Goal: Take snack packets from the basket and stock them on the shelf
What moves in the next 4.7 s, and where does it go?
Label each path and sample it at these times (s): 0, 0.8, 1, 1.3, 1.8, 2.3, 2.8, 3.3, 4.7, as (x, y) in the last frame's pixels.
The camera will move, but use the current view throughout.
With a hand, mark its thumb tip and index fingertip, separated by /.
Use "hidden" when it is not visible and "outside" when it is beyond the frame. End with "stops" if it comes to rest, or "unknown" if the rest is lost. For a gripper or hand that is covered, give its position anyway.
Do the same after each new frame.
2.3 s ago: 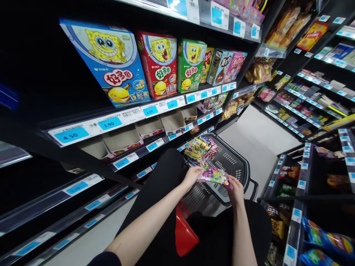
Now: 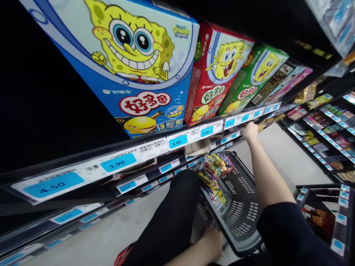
purple grape candy packet: hidden (246, 221) (243, 226) (244, 227) (243, 230) (243, 231) (248, 236) (242, 230) (246, 230)
right hand: (242, 126)/(244, 125) (257, 234)/(259, 217) (254, 238)/(255, 221) (255, 241)/(255, 224) (257, 234)/(254, 232) (258, 232)/(258, 239) (256, 237)/(260, 244) (253, 235)/(256, 247) unknown

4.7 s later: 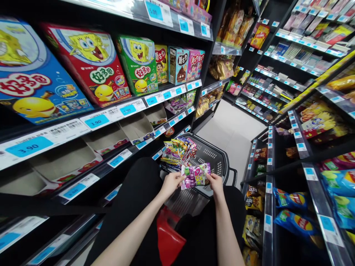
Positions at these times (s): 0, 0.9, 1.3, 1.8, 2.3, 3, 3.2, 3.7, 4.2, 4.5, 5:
purple grape candy packet: (196, 176) (194, 176) (195, 174) (193, 174) (193, 172) (192, 175) (194, 172) (192, 177) (192, 170) (177, 143) (173, 144)
left hand: (186, 176)/(182, 182) (186, 175)/(183, 171) (182, 172)/(181, 173) (182, 170)/(182, 169) (183, 171)/(180, 173) (178, 174)/(182, 174) (181, 174)/(183, 174) (182, 176)/(182, 171) (180, 170)/(177, 178) (179, 174)/(179, 176) (182, 180)/(186, 178)

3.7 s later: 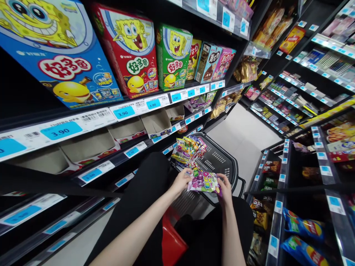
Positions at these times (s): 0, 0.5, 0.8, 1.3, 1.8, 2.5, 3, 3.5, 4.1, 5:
purple grape candy packet: (203, 181) (205, 174) (193, 143) (186, 142) hidden hidden hidden hidden hidden hidden
purple grape candy packet: hidden hidden hidden hidden hidden (198, 166) (205, 183) (202, 181) (204, 185) (203, 184)
left hand: (193, 178)/(194, 173) (193, 172)/(189, 179) (190, 175)/(190, 177) (193, 181)/(197, 180) (198, 182)/(200, 182) (190, 168)/(185, 154) (193, 170)/(200, 177) (197, 185)/(196, 173) (200, 186)/(201, 176) (198, 179)/(197, 180)
right hand: (218, 179)/(217, 175) (212, 174)/(211, 172) (197, 142)/(198, 146) (180, 148)/(181, 148) (199, 104)/(202, 102) (206, 161)/(206, 161) (211, 184)/(210, 181) unknown

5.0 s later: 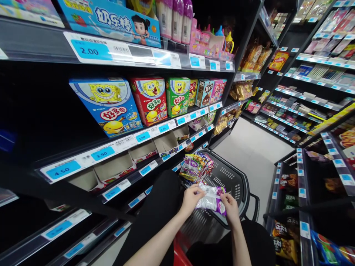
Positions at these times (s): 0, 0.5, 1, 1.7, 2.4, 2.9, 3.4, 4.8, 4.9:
left hand: (205, 193)/(205, 195) (205, 194)/(205, 197) (210, 203)/(210, 190) (204, 191)/(201, 186) (209, 196)/(208, 184) (204, 193)/(204, 197) (203, 192)/(201, 200) (203, 188)/(204, 191) (204, 190)/(202, 189)
right hand: (221, 195)/(223, 201) (223, 198)/(225, 201) (227, 202)/(228, 202) (225, 197)/(226, 196) (227, 197)/(225, 197) (226, 200)/(225, 200) (226, 198)/(228, 206) (226, 198)/(227, 195) (225, 198)/(229, 190)

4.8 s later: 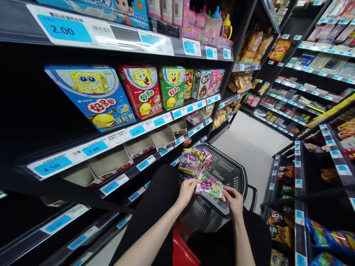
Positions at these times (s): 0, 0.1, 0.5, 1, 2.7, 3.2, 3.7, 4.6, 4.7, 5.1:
purple grape candy packet: (211, 187) (212, 187) (210, 185) (211, 188) (193, 156) stops
left hand: (200, 181)/(202, 184) (202, 183)/(200, 182) (202, 182)/(200, 184) (202, 185)/(203, 183) (209, 217)/(211, 214) (205, 208)/(211, 207) (204, 205)/(208, 207) (205, 194)/(207, 176) (207, 193)/(209, 181) (208, 198)/(210, 184)
right hand: (224, 190)/(225, 187) (222, 191)/(227, 183) (220, 189)/(217, 187) (223, 192)/(222, 190) (190, 162)/(190, 161) (191, 116)/(191, 113) (198, 113)/(198, 114) (233, 192)/(227, 187) (230, 193)/(227, 185) (224, 199)/(226, 190)

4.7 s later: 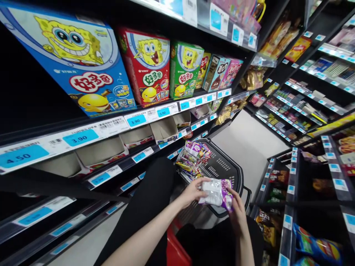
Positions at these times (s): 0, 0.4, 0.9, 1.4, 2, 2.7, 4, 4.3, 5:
purple grape candy packet: (216, 193) (214, 197) (214, 199) (212, 201) (219, 209) (220, 207) (216, 201) (217, 203) (213, 199)
left hand: (208, 196)/(210, 182) (208, 201)/(210, 185) (208, 192)/(209, 190) (207, 193)/(206, 192) (209, 201)/(207, 204) (210, 203)/(210, 202) (206, 189)/(204, 196) (208, 194)/(207, 193) (205, 189)/(202, 192)
right hand: (233, 199)/(229, 189) (224, 203)/(226, 193) (225, 198)/(224, 202) (220, 201)/(221, 203) (227, 206)/(229, 210) (230, 205)/(231, 209) (225, 201)/(228, 208) (226, 203)/(229, 209) (223, 201)/(224, 204)

